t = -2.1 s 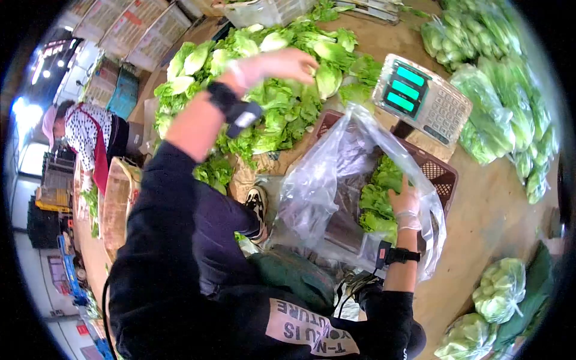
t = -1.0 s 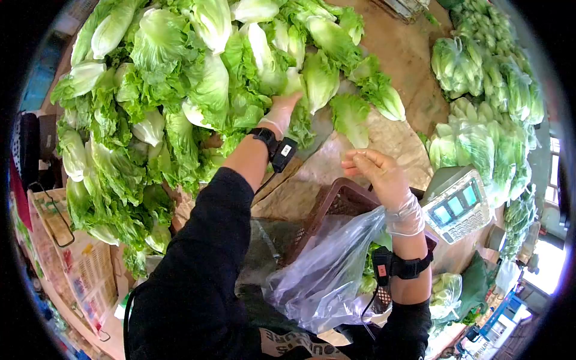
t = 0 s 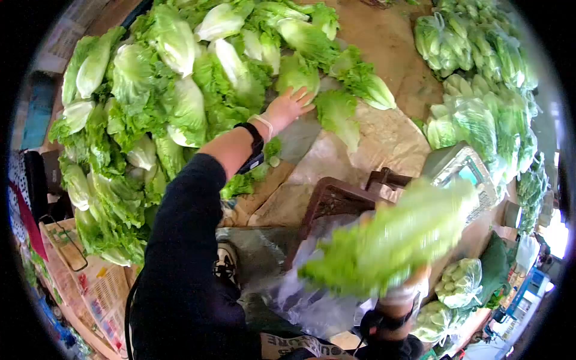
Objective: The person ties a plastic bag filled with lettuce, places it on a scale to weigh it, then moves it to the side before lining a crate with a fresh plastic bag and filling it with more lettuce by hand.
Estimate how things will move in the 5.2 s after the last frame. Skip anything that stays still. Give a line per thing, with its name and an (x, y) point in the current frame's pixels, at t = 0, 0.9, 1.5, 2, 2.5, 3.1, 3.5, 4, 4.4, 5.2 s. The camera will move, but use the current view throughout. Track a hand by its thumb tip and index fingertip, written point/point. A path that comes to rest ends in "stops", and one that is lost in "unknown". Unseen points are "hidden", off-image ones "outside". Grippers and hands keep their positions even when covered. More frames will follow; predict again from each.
lettuce head: (392, 238) (335, 359) hidden hidden hidden hidden (439, 347) (392, 343) (409, 311) (351, 245)
lettuce head: (298, 76) (245, 347) (274, 358) hidden hidden hidden (398, 325) (363, 335) (393, 304) (337, 259)
lettuce head: (95, 65) (95, 65) (95, 65) (95, 65) (95, 65) (92, 66) outside outside (384, 346) (339, 288)
left hand: (290, 109)/(308, 98) outside/(306, 333) outside/(315, 350) (181, 62)/(204, 41) (158, 60)/(173, 53) (97, 31)/(87, 20) unknown
right hand: (412, 242)/(392, 212) outside/(328, 327) unknown

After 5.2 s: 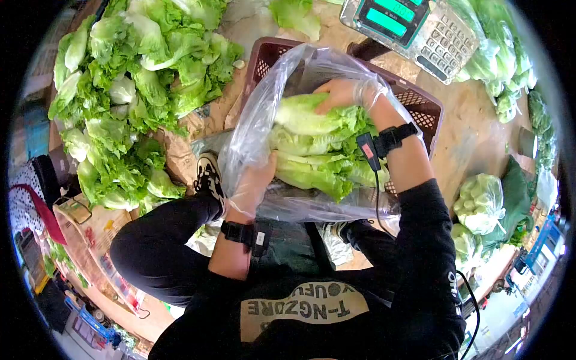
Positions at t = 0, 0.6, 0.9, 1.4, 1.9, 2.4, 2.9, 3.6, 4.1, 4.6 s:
clear plastic bag: (311, 135) (309, 136) (305, 149) (346, 128) stops
lettuce head: (320, 115) (299, 101) hidden hidden hidden hidden hidden hidden hidden hidden
lettuce head: (317, 144) (298, 130) hidden hidden hidden hidden hidden hidden hidden hidden
lettuce head: (320, 173) (303, 160) (303, 160) hidden hidden hidden hidden hidden hidden hidden
lettuce head: hidden hidden hidden (178, 249) (194, 213) (158, 203) (187, 157) (184, 162) (187, 143) (186, 144)
lettuce head: hidden hidden hidden (163, 190) (163, 190) (160, 186) (157, 181) (172, 197) (180, 165) (186, 164)
left hand: (278, 148)/(264, 142) (258, 97)/(255, 69) (244, 109)/(243, 91) (156, 253)/(148, 247) (193, 235)/(178, 220) (138, 195)/(159, 197) (165, 182)/(152, 191) (157, 190)/(163, 188) (166, 158)/(175, 151) (169, 156)/(167, 157)
right hand: (318, 111)/(316, 93) (299, 133)/(295, 97) (298, 136)/(292, 100) (345, 248)/(348, 205) (222, 231)/(224, 215) (150, 203)/(120, 193) (173, 150)/(186, 138) (169, 150)/(184, 142) (178, 131)/(174, 115) (182, 113)/(181, 92)

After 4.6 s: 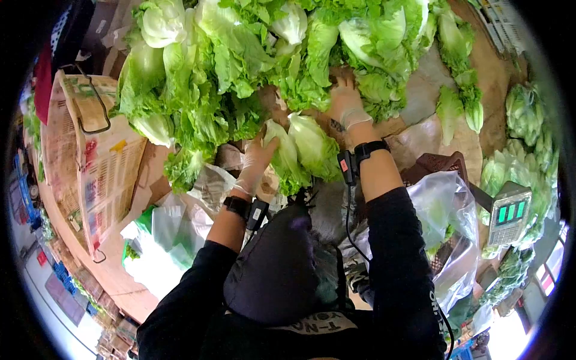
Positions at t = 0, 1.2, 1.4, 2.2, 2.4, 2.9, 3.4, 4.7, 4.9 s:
lettuce head: (315, 147) (315, 147) (307, 148) (469, 339) (426, 309) (423, 268) (422, 267) hidden hidden
lettuce head: (285, 157) (280, 160) (285, 159) (495, 338) (442, 297) (440, 258) (441, 260) hidden hidden
lettuce head: hidden (253, 176) (266, 169) (485, 358) (457, 291) (453, 253) (456, 253) hidden hidden
left hand: (277, 137)/(261, 129) (245, 158)/(260, 154) (254, 151)/(263, 150) outside/(506, 331) (462, 309)/(463, 295) (456, 254)/(468, 245) (432, 265)/(457, 249) (449, 334)/(463, 312) outside/(439, 349)
right hand: (326, 109)/(338, 87) (303, 130)/(314, 117) (298, 139)/(314, 134) (458, 340)/(478, 306) (432, 302)/(429, 285) (426, 271)/(419, 265) (455, 283)/(459, 279) (448, 352)/(460, 346) (417, 353)/(439, 353)

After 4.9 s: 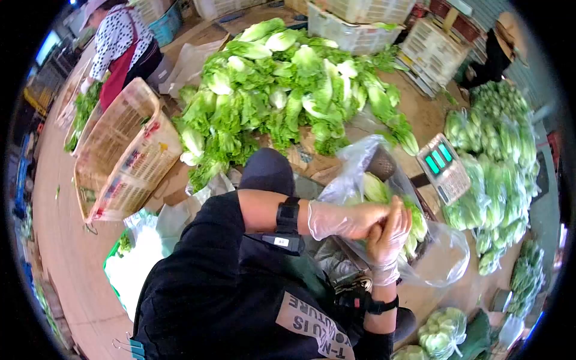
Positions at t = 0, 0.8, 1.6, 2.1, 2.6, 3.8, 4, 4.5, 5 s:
lettuce head: (219, 85) (236, 67) (286, 118) (308, 137) (309, 141) (321, 116) (321, 116) (317, 133) (319, 134)
lettuce head: (250, 50) (250, 50) (252, 50) (288, 150) (286, 154) (294, 131) hidden hidden hidden
lettuce head: (282, 40) (282, 40) (282, 40) (282, 40) (282, 40) (301, 102) (288, 137) (292, 151) (296, 149)
left hand: (398, 201)/(409, 211) (242, 58)/(236, 65) (247, 49)/(255, 39) (292, 143)/(292, 140) (315, 50)/(301, 52) (313, 99)/(315, 83) (307, 122)/(298, 111) (287, 147)/(282, 146) (294, 135)/(294, 144)
right hand: (387, 218)/(401, 197) (325, 129)/(326, 122) (297, 121)/(303, 123) (302, 142)/(321, 146) (301, 149)/(321, 149) (297, 104)/(302, 103) (289, 139)/(290, 143) (311, 143)/(322, 150) (307, 153)/(318, 161)

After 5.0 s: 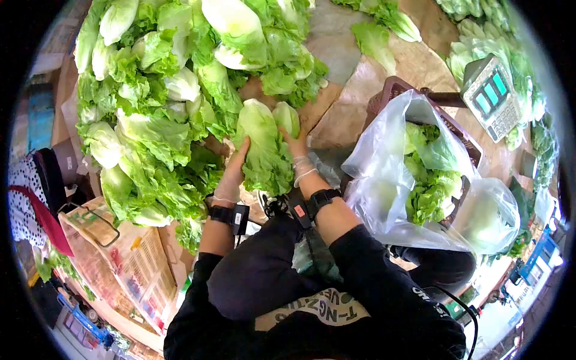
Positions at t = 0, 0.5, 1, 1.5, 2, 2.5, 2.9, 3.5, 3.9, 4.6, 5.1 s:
lettuce head: (286, 126) (502, 310) (503, 240) (441, 159) (453, 160) (444, 158) hidden hidden hidden hidden hidden
lettuce head: (263, 146) (156, 201) (473, 265) (427, 197) (431, 192) (430, 194) (419, 201) (421, 233) hidden hidden hidden
lettuce head: hidden hidden hidden hidden hidden hidden (104, 145) (104, 145) (103, 142) (178, 169) (260, 161)
left hand: (246, 137)/(255, 137) (150, 232)/(150, 187) (444, 238)/(449, 223) (408, 189)/(405, 183) (399, 177)/(398, 171) (388, 185)/(375, 170) (388, 209)/(364, 201) (382, 219)/(379, 207) (86, 185)/(85, 183) (130, 232)/(128, 195) (117, 106)/(121, 120)
right hand: (278, 127)/(298, 120) (285, 287)/(414, 116) (489, 251)/(506, 194) (426, 153)/(418, 108) (418, 145)/(421, 108) (417, 142)/(417, 114) (395, 195)/(403, 160) (474, 237)/(466, 233) (379, 294)/(374, 272) (174, 210)/(138, 204) (235, 174)/(242, 152)

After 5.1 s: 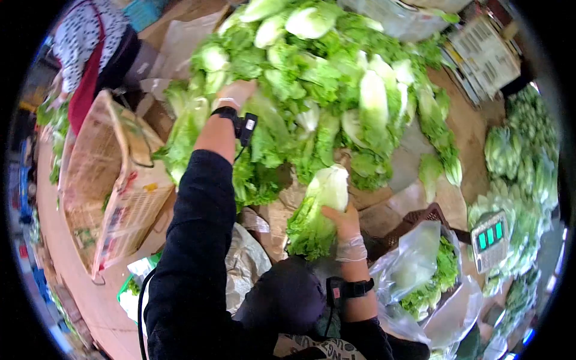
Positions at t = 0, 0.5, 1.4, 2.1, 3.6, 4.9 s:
clear plastic bag: (423, 283) (423, 283) (423, 283) (423, 283) (423, 283) (461, 325)
lettuce head: (320, 209) (326, 201) (343, 218) (345, 212) (421, 307) (427, 307)
lettuce head: (268, 121) (282, 136) (313, 207) (332, 212) (437, 297) (441, 292)
lettuce head: (233, 125) (233, 125) (233, 125) (321, 205) (454, 295) (463, 290)
left hand: (258, 79)/(244, 89) (288, 126)/(282, 96) (316, 152)/(307, 128) (335, 192)/(333, 184) (473, 298)/(466, 301) (437, 297)/(459, 281)
right hand: (323, 205)/(331, 194) (331, 194)/(340, 184) (337, 208)/(358, 211) (338, 209)/(359, 213) (431, 322)/(428, 317) (499, 338)/(504, 329)

